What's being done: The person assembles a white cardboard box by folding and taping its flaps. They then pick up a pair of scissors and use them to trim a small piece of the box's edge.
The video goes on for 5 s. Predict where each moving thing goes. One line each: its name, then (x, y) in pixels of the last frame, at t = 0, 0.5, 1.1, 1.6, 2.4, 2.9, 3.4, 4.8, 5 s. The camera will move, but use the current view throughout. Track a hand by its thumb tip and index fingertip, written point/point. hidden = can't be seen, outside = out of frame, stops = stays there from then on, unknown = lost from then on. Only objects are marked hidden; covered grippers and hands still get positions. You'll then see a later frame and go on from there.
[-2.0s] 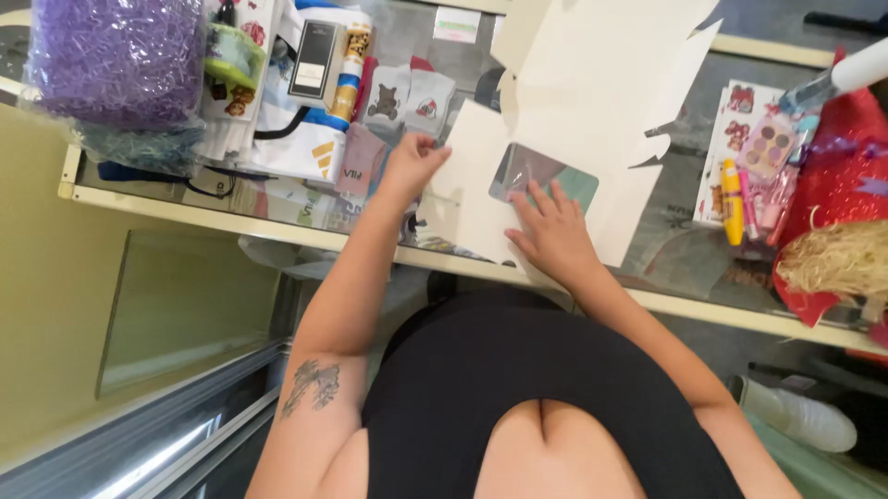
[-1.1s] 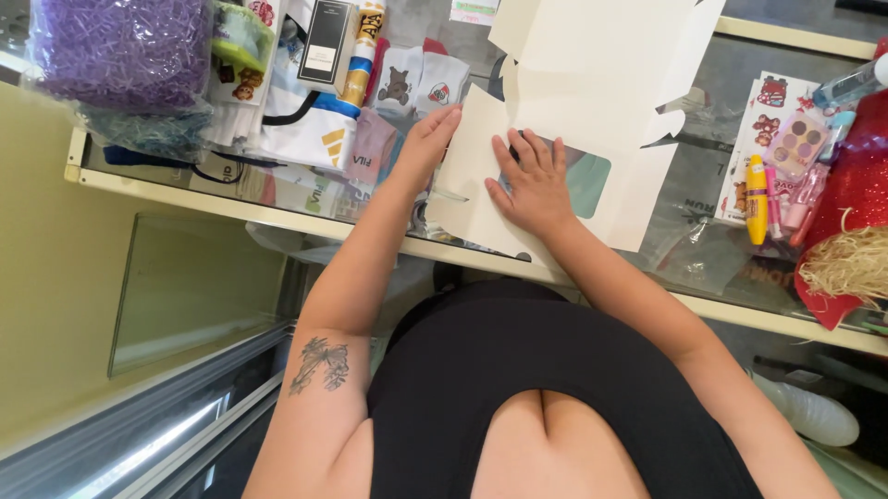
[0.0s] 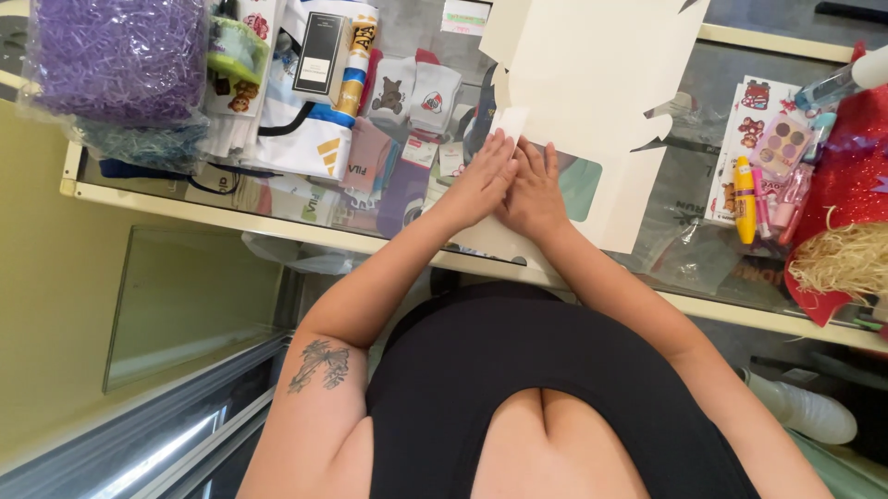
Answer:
left hand: (515, 167)/(512, 141) (494, 155)/(504, 121) (498, 157)/(505, 122) (494, 170)/(496, 131) (489, 230)/(487, 203) (470, 252)/(479, 199) (473, 248)/(492, 214) (485, 218)/(483, 207) (492, 205)/(491, 182)
right hand: (487, 196)/(494, 152) (515, 171)/(504, 155) (518, 172)/(512, 145) (523, 170)/(518, 138) (497, 182)/(489, 161) (574, 274)/(583, 233) (569, 276)/(575, 229) (586, 251)/(590, 243) (589, 237)/(586, 221)

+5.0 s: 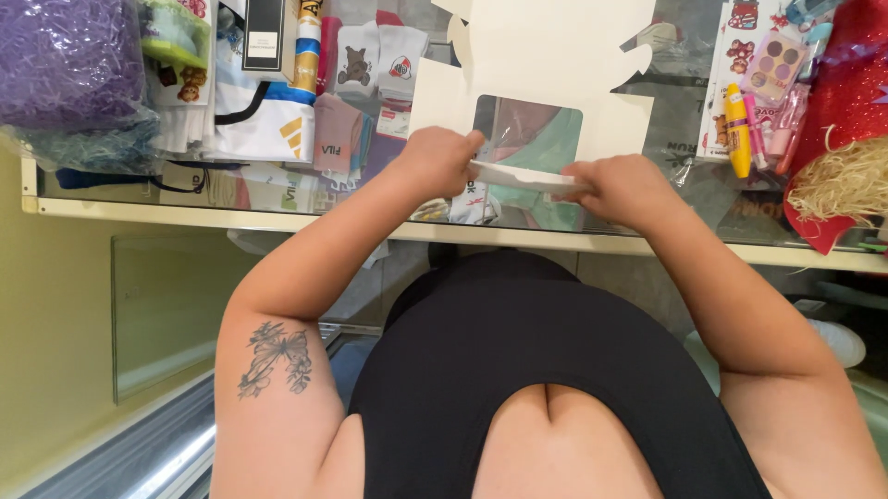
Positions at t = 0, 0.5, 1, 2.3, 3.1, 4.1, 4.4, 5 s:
white cardboard box with window: (541, 62) (544, 61) (543, 57) (541, 50) (529, 74) (492, 83) (493, 79) (508, 81)
left hand: (471, 176)/(467, 152) (473, 165)/(482, 121) (532, 170)/(548, 128) (500, 194)/(507, 192) (339, 95)/(348, 102) (490, 166)/(487, 165) (509, 180)/(508, 135) (613, 134)/(616, 122)
right hand: (575, 197)/(571, 180) (565, 195)/(573, 142) (529, 187)/(567, 135) (645, 85)/(656, 78) (606, 149)/(611, 140) (549, 153)/(555, 140) (569, 150)/(575, 106) (657, 136)/(659, 131)

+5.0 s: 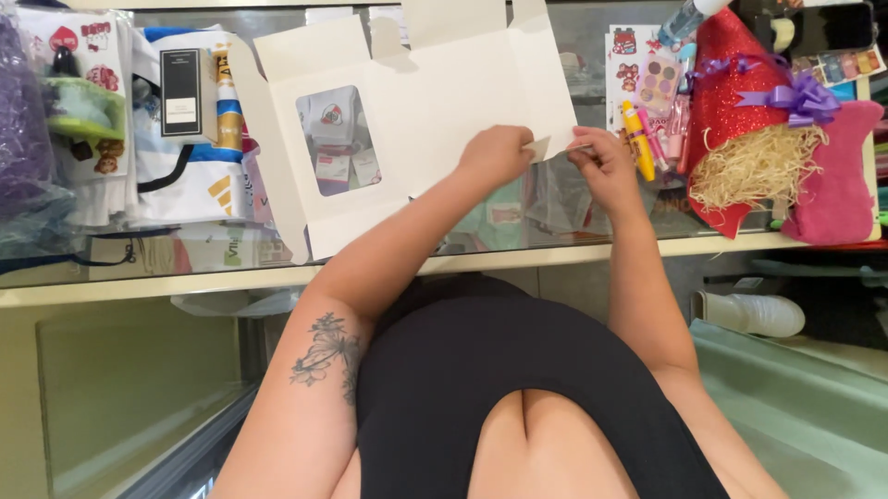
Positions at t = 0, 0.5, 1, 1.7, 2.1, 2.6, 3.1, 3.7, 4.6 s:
white cardboard box with window: (427, 118) (420, 127) (416, 144) (404, 149) (402, 152) stops
left hand: (531, 155)/(532, 144) (506, 164)/(502, 145) (484, 207)/(487, 196) (489, 185)/(494, 197) (494, 195)/(492, 204) (494, 198)/(495, 204) (491, 194)/(499, 199) (491, 197)/(501, 201) (495, 200)/(501, 203)
right hand: (568, 153)/(568, 148) (546, 151)/(546, 143) (541, 184)/(536, 176) (533, 185)/(527, 172) (532, 190)/(524, 177) (531, 194)/(523, 185) (527, 196)/(524, 184) (518, 200)/(516, 190) (538, 200)/(546, 168)

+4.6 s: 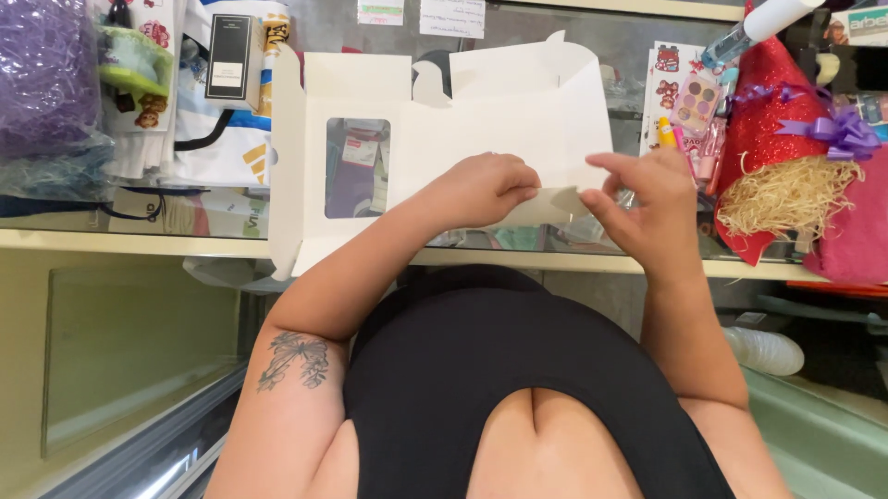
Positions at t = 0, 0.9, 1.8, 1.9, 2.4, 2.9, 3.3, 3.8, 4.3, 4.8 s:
white cardboard box with window: (444, 141) (431, 148) (428, 147) (427, 146) (423, 144) (424, 142) (426, 147) (425, 143) (425, 144) (421, 138)
left hand: (530, 192)/(534, 196) (509, 219)/(499, 210) (509, 214)/(506, 207) (506, 214)/(503, 206) (515, 212)/(505, 199) (513, 207)/(507, 199) (511, 213)/(503, 203) (513, 212)/(509, 201) (514, 213)/(508, 200) (508, 194)/(499, 193)
right hand: (578, 194)/(589, 163) (533, 209)/(538, 208) (529, 213)/(540, 202) (523, 209)/(543, 200) (520, 204)/(542, 200) (531, 207)/(543, 198) (534, 203)/(545, 192) (534, 203)/(544, 193) (530, 202)/(545, 193) (581, 192)/(566, 149)

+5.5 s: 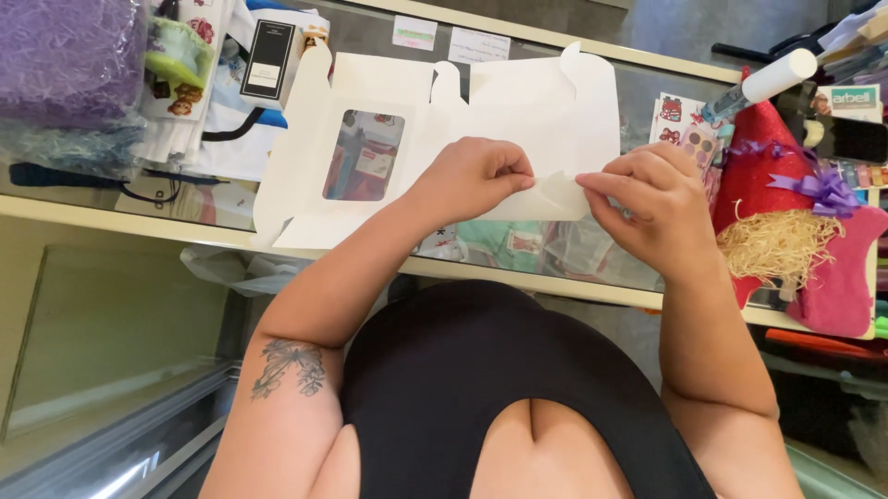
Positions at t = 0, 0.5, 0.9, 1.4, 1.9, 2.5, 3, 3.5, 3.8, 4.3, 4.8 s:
left hand: (529, 184)/(522, 186) (528, 183)/(528, 185) (531, 186)/(530, 187) (520, 196)/(518, 198) (500, 201)/(497, 202) (510, 210)/(502, 212) (510, 204)/(507, 205) (509, 202)/(505, 206) (508, 211)/(504, 214) (512, 211)/(511, 215) (512, 208)/(513, 207)
right hand: (589, 181)/(586, 185) (577, 185)/(574, 192) (576, 195)/(567, 201) (551, 207)/(545, 209) (555, 212)/(548, 209) (540, 215)/(536, 211) (517, 216)/(525, 214) (525, 214)/(535, 212) (539, 209)/(553, 211) (522, 227)/(523, 218) (515, 228)/(522, 223)

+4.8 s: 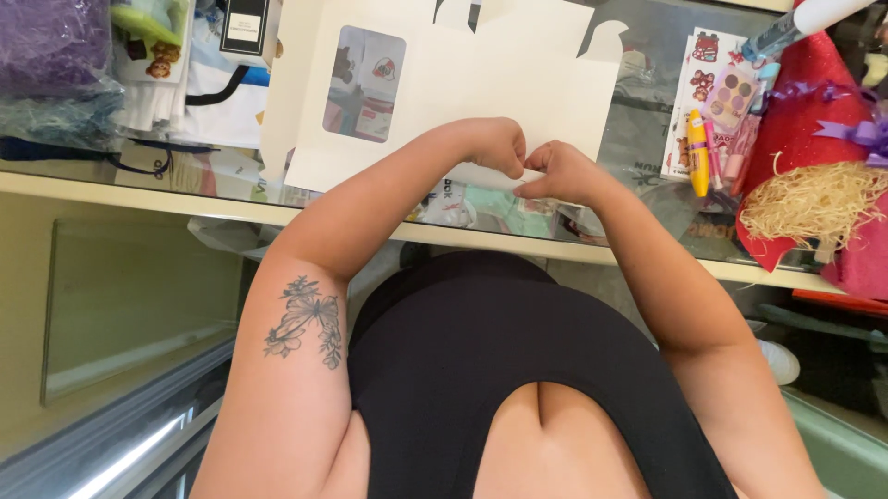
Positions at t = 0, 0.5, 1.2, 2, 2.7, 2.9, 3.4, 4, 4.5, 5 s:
white cardboard box with window: (450, 91) (450, 91) (461, 122) (377, 48) (381, 66) (387, 72) (495, 73) (470, 112) (465, 113) (461, 122)
left hand: (516, 174)/(518, 172) (521, 174)/(522, 167) (500, 209)/(501, 196) (505, 155)/(502, 140) (508, 156)/(504, 146) (510, 141)/(505, 138) (564, 143)/(556, 152) (576, 173)/(566, 178) (576, 171)/(563, 181) (555, 178)/(535, 182)
right hand: (520, 195)/(528, 189) (522, 189)/(527, 174) (513, 204)/(512, 199) (542, 138)/(541, 130) (540, 144)/(540, 132) (630, 47)/(642, 3) (572, 163)/(599, 135) (580, 181)/(594, 170) (581, 184)/(596, 176) (560, 188)/(568, 181)

